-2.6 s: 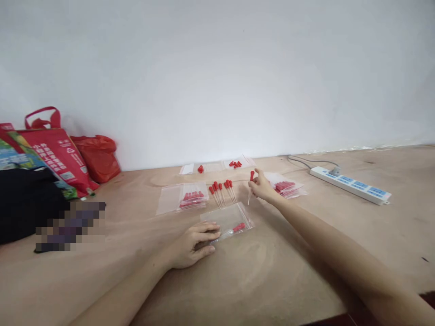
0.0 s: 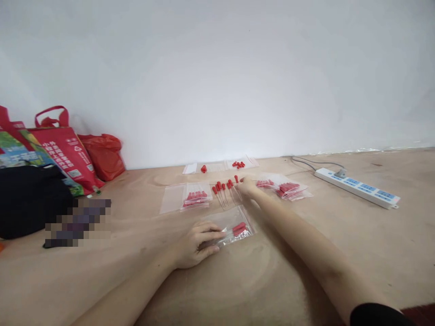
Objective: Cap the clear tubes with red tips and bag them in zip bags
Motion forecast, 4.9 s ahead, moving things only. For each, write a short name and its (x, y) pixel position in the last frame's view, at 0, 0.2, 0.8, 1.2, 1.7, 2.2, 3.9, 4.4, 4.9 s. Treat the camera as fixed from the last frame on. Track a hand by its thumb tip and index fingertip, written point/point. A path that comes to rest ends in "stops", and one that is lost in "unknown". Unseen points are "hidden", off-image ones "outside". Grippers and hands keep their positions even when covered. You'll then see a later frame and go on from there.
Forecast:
clear tube with red tip: (238, 185) (249, 186) (246, 212) (237, 220) hidden hidden hidden hidden hidden
clear tube with red tip: (230, 192) (230, 192) (230, 192) (230, 192) (230, 192) (230, 192) hidden (263, 198) (257, 199)
right hand: (235, 187)/(235, 183) (247, 189)/(253, 175) (250, 208)/(249, 204) (241, 219)/(244, 221) (245, 194)/(244, 196) unknown

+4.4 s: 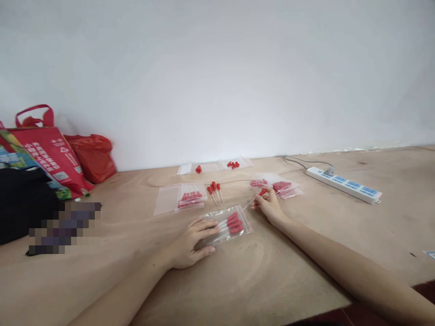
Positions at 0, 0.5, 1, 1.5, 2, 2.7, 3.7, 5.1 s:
clear zip bag: (226, 225) (227, 224) (227, 224) (227, 224) (232, 217) (249, 188) stops
clear zip bag: (167, 200) (167, 200) (167, 200) (167, 200) (167, 200) (170, 198) (220, 235) (225, 230)
clear tube with red tip: (257, 197) (251, 198) (235, 210) (229, 215) hidden hidden hidden hidden
clear tube with red tip: (220, 192) (220, 192) (220, 192) (220, 192) (220, 192) (220, 192) hidden (254, 202)
left hand: (213, 250)/(223, 231) (214, 250)/(223, 231) (213, 250)/(222, 230) (213, 249)/(223, 232) (210, 238)/(218, 221) (165, 206)/(167, 206) (199, 230)/(210, 224) (219, 258)/(229, 242)
right hand: (255, 194)/(260, 187) (253, 193)/(257, 192) (238, 210)/(238, 208) (234, 207)/(238, 212) (239, 203)/(245, 209) (257, 193)/(259, 188) unknown

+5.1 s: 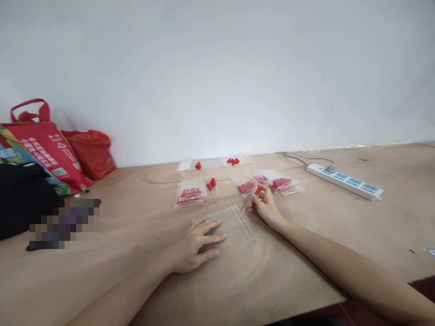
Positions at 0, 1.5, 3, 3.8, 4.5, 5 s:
clear zip bag: (223, 226) (226, 220) stops
clear tube with red tip: (253, 198) (233, 217) (226, 220) hidden hidden hidden
clear tube with red tip: (215, 188) (215, 188) (255, 188) (237, 206) hidden hidden
left hand: (217, 253)/(227, 238) (212, 233)/(216, 220) (210, 235)/(218, 223) (211, 235)/(217, 215) (211, 236)/(220, 226) (211, 237)/(220, 226)
right hand: (250, 194)/(257, 187) (239, 209)/(245, 211) (251, 191)/(258, 173) (239, 206)/(241, 204) (234, 193)/(230, 193) (213, 187)/(214, 184)

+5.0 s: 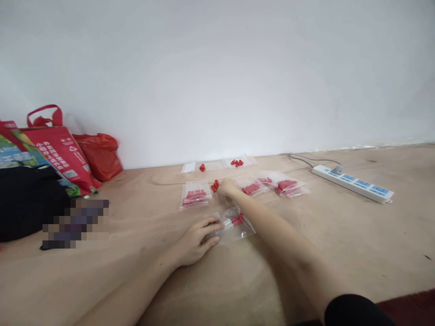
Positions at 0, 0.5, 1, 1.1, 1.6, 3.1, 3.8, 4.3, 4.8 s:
clear tube with red tip: (219, 187) (263, 192) (252, 202) (251, 202) (243, 207) hidden hidden hidden hidden
clear tube with red tip: (220, 192) (220, 192) (220, 192) (220, 192) (220, 192) (264, 187) (247, 201) (243, 206) hidden
left hand: (217, 238)/(226, 227) (217, 237)/(226, 226) (217, 237)/(223, 219) (217, 236)/(223, 218) (218, 237)/(224, 218) (217, 238)/(223, 221) (217, 237)/(222, 218) (217, 237)/(223, 217) (217, 237)/(225, 220)
right hand: (218, 188)/(219, 185) (256, 196)/(268, 178) (251, 200)/(254, 196) (252, 200)/(255, 195) (245, 206)/(248, 202) (258, 192)/(269, 174) (251, 197)/(253, 194) (246, 201)/(250, 199) unknown

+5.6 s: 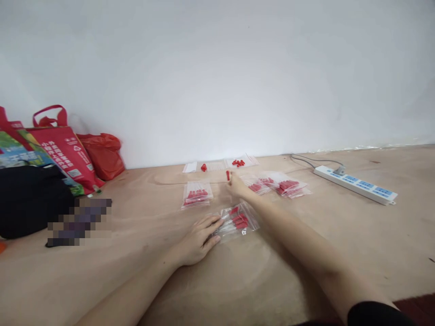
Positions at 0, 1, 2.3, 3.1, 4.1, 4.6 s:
clear zip bag: (235, 221) (236, 222) (239, 228) (232, 203) (228, 197) (228, 199)
clear tube with red tip: (229, 182) (257, 199) (236, 218) hidden hidden hidden
left hand: (218, 237)/(226, 221) (217, 236)/(226, 221) (219, 240)/(231, 229) (214, 211)/(218, 201) (222, 213)/(222, 218) (219, 213)/(220, 216)
right hand: (228, 186)/(227, 178) (254, 198)/(259, 195) (242, 210)/(244, 206) (250, 211)/(249, 203) (227, 212)/(228, 208) (233, 212)/(233, 204)

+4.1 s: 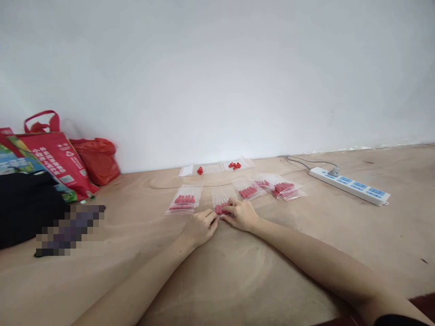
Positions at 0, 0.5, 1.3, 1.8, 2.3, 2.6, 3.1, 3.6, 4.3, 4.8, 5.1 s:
clear zip bag: (223, 201) (223, 203) (223, 201) (223, 201) (222, 202) (219, 201) (219, 202) (221, 203) (219, 199) (219, 193) (221, 193)
left hand: (217, 218)/(217, 223) (214, 218)/(216, 221) (212, 214)/(214, 215) (210, 213)/(213, 215) (213, 215)/(214, 216) (212, 215)/(215, 215) (213, 216)/(216, 216) (212, 216)/(215, 218) (196, 208)/(198, 196) (189, 202)/(193, 201) (194, 200)/(197, 200)
right hand: (223, 216)/(223, 213) (228, 216)/(229, 208) (238, 213)/(237, 211) (239, 210)/(240, 212) (228, 213)/(229, 212) (218, 213)/(221, 214) (219, 215)/(221, 216) (236, 209)/(236, 210) (224, 209)/(217, 204) (228, 198)/(221, 196) (223, 201)/(223, 199)

